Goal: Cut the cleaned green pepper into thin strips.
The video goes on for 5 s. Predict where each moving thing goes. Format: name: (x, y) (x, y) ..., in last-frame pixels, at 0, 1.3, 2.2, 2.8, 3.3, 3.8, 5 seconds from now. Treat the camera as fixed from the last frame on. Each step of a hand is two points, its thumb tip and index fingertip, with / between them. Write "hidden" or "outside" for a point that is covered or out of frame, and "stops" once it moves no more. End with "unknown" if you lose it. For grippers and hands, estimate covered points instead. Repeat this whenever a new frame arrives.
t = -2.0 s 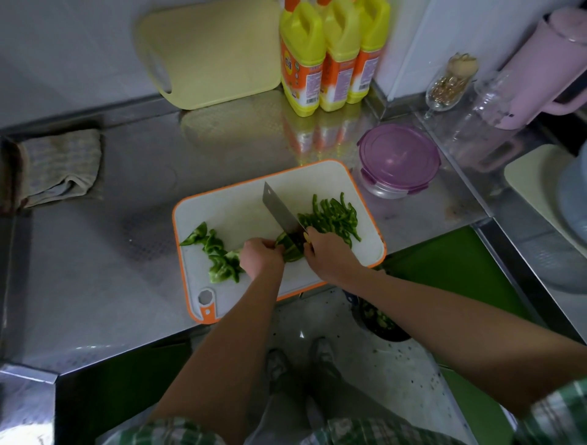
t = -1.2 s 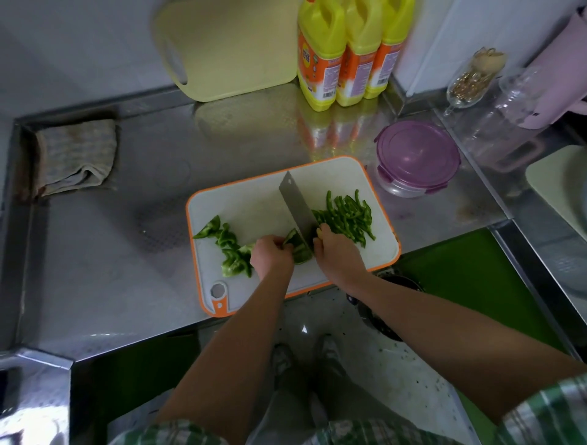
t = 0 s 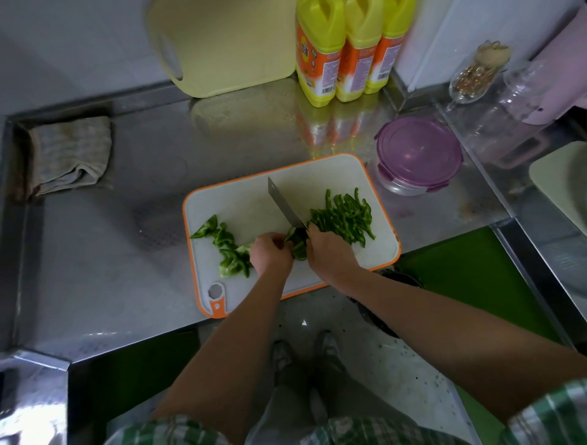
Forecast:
kitchen knife with black handle: (294, 219) (294, 217) (303, 220) (303, 225) (299, 216) (305, 222) (308, 218)
right hand: (312, 238)/(312, 237) (307, 233)/(309, 233) (317, 237)/(320, 243) (317, 243)/(321, 249) (313, 236)/(317, 238) (320, 240)/(322, 244) (319, 233)/(324, 236)

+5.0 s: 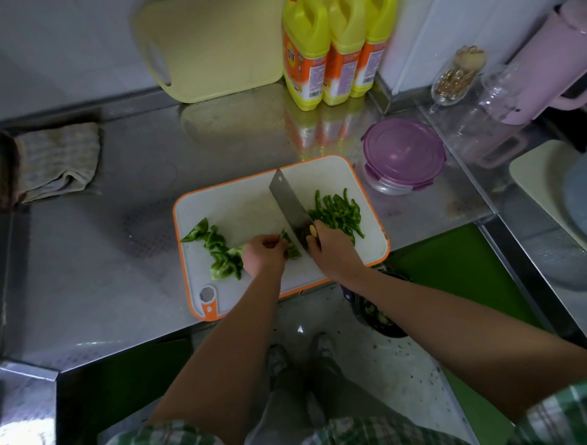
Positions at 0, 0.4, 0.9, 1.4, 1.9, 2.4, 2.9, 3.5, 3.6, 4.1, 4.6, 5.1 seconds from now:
kitchen knife with black handle: (298, 218) (292, 225) (285, 222) (297, 219) (293, 223) (289, 222) (296, 216) (293, 221) (293, 224) (287, 226) (297, 217) (290, 226)
right hand: (309, 233)/(314, 236) (308, 241)/(311, 244) (300, 236)/(300, 235) (309, 232)/(314, 235) (309, 239)/(311, 237) (306, 239)/(307, 239) (308, 232)/(314, 233) (308, 239)/(311, 237) (307, 240)/(310, 238) (306, 242)/(305, 238) (308, 233)/(312, 235) (303, 241)/(305, 243)

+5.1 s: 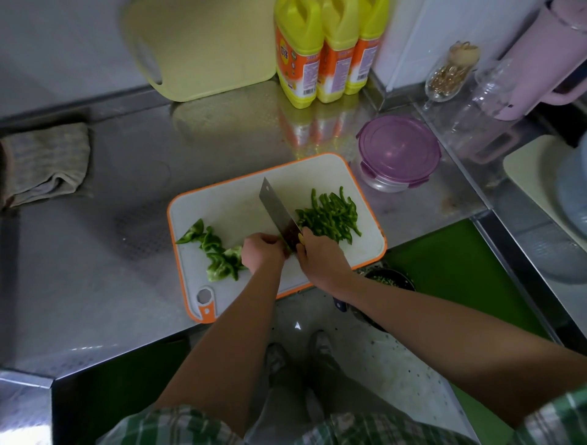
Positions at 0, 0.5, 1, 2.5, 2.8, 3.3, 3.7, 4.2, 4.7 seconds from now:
kitchen knife with black handle: (287, 226) (288, 227) (288, 222) (286, 219) (293, 214) (282, 230) (271, 240) (284, 216) (284, 226)
left hand: (281, 241)/(279, 239) (280, 241)/(279, 239) (279, 241)/(277, 236) (279, 241)/(280, 234) (287, 243)/(285, 238) (255, 236)/(260, 230) (241, 248)/(241, 239) (270, 217)/(274, 229) (275, 224)/(286, 226)
right hand: (300, 241)/(302, 242) (301, 244)/(304, 246) (303, 242)/(305, 244) (300, 239)/(302, 239) (305, 232)/(309, 232) (295, 243)/(300, 248) (286, 251)/(289, 250) (294, 239)/(301, 233) (303, 230)/(288, 221)

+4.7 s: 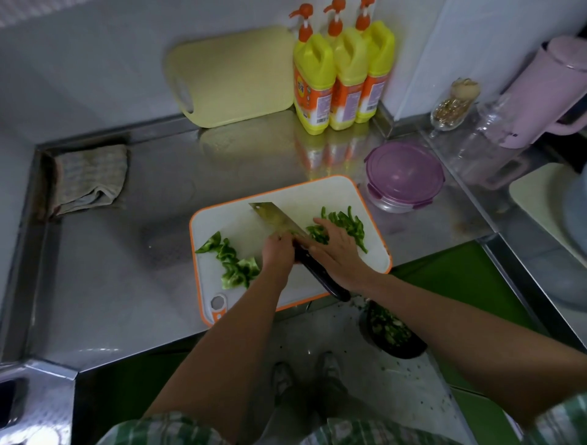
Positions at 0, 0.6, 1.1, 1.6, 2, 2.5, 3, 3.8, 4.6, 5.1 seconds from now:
kitchen knife with black handle: (294, 240) (292, 239) (286, 240) (282, 233) (280, 248) (280, 242) (298, 242) (302, 235) (298, 245) (294, 230)
green pepper piece with pale inside: (247, 269) (247, 269) (247, 269) (247, 269) (247, 269) (246, 267) (285, 256) (282, 254) (288, 260) (288, 257)
left hand: (286, 238)/(296, 240) (284, 232)/(291, 238) (275, 238)/(283, 241) (241, 247)/(247, 247) (232, 277)/(224, 256) (236, 268)/(233, 261) (282, 257)/(277, 255) (285, 260)/(275, 248) (274, 259)/(278, 254) (276, 256)/(278, 249)
right hand: (311, 243)/(297, 235) (312, 237)/(306, 227) (302, 235)/(307, 236) (288, 244)/(297, 251) (289, 262)/(292, 261) (292, 257)/(295, 261) (311, 260)/(318, 269) (315, 254)/(320, 261) (313, 260)/(320, 268) (304, 248)/(307, 247)

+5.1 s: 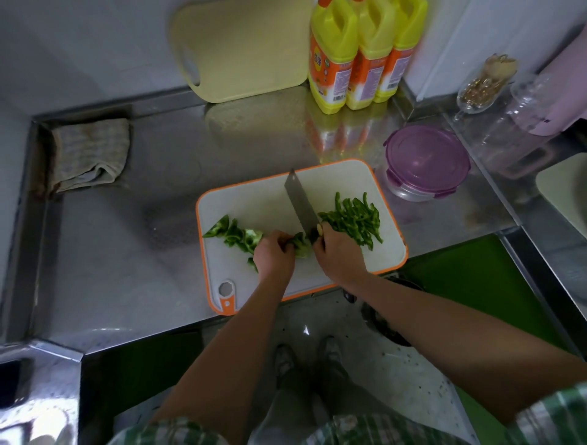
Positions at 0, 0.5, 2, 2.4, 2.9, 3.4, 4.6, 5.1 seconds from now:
kitchen knife with black handle: (307, 217) (305, 222) (300, 226) (307, 220) (304, 222) (295, 227) (309, 229) (302, 223)
right hand: (317, 236)/(320, 235) (320, 239)/(327, 247) (316, 242)/(321, 247) (318, 237)/(322, 242) (321, 240)/(328, 247) (312, 244)/(313, 239) (325, 246)/(330, 250) (318, 241)/(319, 237)

